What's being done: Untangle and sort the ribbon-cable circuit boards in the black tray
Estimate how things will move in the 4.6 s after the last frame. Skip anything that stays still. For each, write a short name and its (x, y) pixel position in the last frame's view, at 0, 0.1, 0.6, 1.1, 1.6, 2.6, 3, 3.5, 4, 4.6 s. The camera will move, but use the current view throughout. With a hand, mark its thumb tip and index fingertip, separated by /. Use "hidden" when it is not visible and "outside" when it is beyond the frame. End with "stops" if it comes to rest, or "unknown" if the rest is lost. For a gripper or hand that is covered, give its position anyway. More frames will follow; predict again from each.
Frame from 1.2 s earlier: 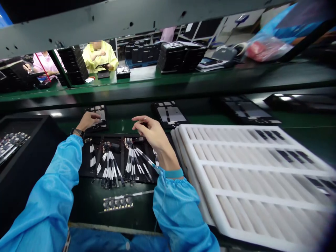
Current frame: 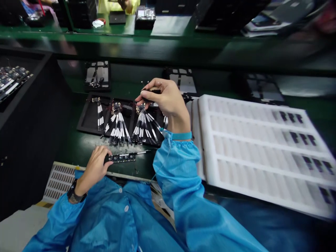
small circuit board with ribbon cable: hidden hidden hidden hidden (103, 157) (110, 112) (114, 110) (121, 111) (118, 113) (118, 115)
left hand: (109, 160)/(111, 156) (109, 160)/(112, 156) (110, 159)/(111, 155) (111, 158)/(109, 161) (108, 157)/(109, 160) (112, 115)/(113, 110) (114, 114)/(115, 109) (119, 114)/(120, 111) (117, 115)/(117, 114) (117, 116)/(118, 116)
right hand: (136, 93)/(145, 93) (136, 93)/(145, 92) (139, 90)/(137, 91) (135, 93)/(133, 96) (127, 100)/(126, 104) (116, 112)/(118, 115) (116, 111)/(118, 114) (123, 115)/(125, 116) (119, 115)/(121, 117) (119, 117)/(120, 119)

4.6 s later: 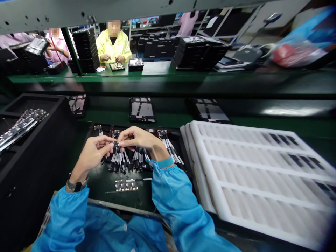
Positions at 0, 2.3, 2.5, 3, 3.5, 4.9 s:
small circuit board with ribbon cable: (116, 145) (132, 119) (126, 122) stops
left hand: (116, 145)/(117, 144) (131, 115)/(131, 113) (120, 124)/(122, 123) (117, 188)/(119, 180) (118, 188)/(117, 188) (120, 186)/(115, 189)
right hand: (117, 146)/(119, 147) (154, 119)/(158, 118) (158, 116)/(161, 116) (143, 117)/(147, 122) (137, 123)/(136, 125) (131, 127)/(134, 129)

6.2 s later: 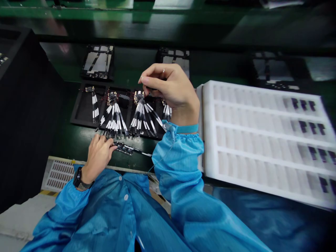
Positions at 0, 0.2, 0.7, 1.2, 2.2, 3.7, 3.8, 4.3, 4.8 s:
small circuit board with ribbon cable: hidden hidden hidden (110, 143) (96, 129) (98, 128) stops
left hand: (115, 145)/(112, 146) (114, 144)/(112, 146) (113, 145)/(112, 145) (114, 145)/(115, 143) (96, 129)/(96, 122) (99, 128)/(96, 125) (99, 128)/(97, 125) (101, 128)/(99, 125) (103, 129)/(98, 126)
right hand: (136, 79)/(141, 84) (136, 80)/(142, 84) (135, 81)/(140, 85) (130, 85)/(135, 88) (104, 127)/(108, 128) (101, 131)/(103, 134) (102, 131)/(103, 134) (105, 130)/(105, 134) (101, 133)/(102, 133)

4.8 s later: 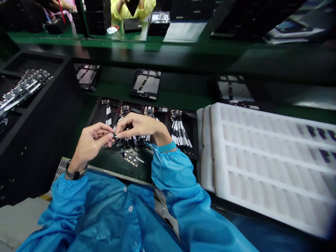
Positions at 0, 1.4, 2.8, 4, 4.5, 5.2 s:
small circuit board with ribbon cable: (114, 136) (148, 61) hidden hidden hidden hidden
small circuit board with ribbon cable: hidden hidden hidden hidden (118, 158) (117, 137)
left hand: (118, 135)/(114, 133) (144, 63)/(146, 63) (125, 157)/(127, 154) (123, 161)/(124, 165) (125, 159)/(122, 160) (116, 140)/(117, 134)
right hand: (117, 139)/(116, 140) (187, 75)/(186, 83) (139, 96)/(144, 91) (129, 103)/(131, 106) (135, 101)/(137, 105) (120, 135)/(120, 136)

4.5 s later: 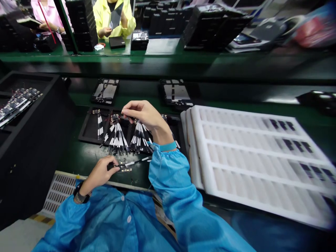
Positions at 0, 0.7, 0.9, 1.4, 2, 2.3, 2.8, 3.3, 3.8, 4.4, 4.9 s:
small circuit board with ribbon cable: (112, 166) (108, 146) (106, 145) (105, 144) (103, 143) (103, 146) (106, 147) (107, 130) (107, 97) (152, 93) (145, 97)
left hand: (119, 167)/(116, 168) (106, 149)/(107, 142) (106, 148)/(105, 142) (105, 146)/(104, 143) (102, 144)/(101, 142) (103, 148)/(103, 146) (106, 146)/(105, 144) (105, 132)/(107, 129) (106, 91)/(109, 90) (151, 93)/(155, 94) (152, 92)/(131, 83)
right hand: (121, 112)/(123, 114) (109, 144)/(110, 144) (107, 146)/(108, 147) (106, 145)/(109, 146) (101, 144)/(105, 145) (98, 150)/(105, 149) (97, 151)/(105, 149) (103, 129)/(109, 129) (159, 81)/(159, 85) (203, 79)/(202, 82) (200, 81)/(199, 86)

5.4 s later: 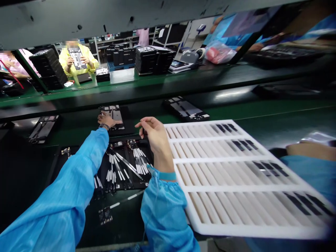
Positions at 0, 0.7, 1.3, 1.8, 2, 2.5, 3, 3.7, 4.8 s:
small circuit board with ribbon cable: (116, 126) (110, 134) stops
small circuit board with ribbon cable: hidden hidden hidden hidden hidden (91, 222) (75, 193) (73, 195) (69, 196)
left hand: (121, 123)/(102, 112) (114, 117)/(108, 113) (102, 226)/(104, 211) (102, 219)/(102, 218) (102, 219)/(102, 221) (99, 218)/(102, 222) (74, 196)/(79, 184) (70, 198)/(75, 189) (68, 195)/(75, 189)
right hand: (141, 122)/(142, 123) (140, 126)/(141, 125) (121, 134)/(119, 136) (104, 142)/(107, 143) (102, 144)/(105, 144) (97, 147)/(102, 146) (81, 191)/(89, 188) (73, 203)/(81, 197) (63, 206)/(77, 193)

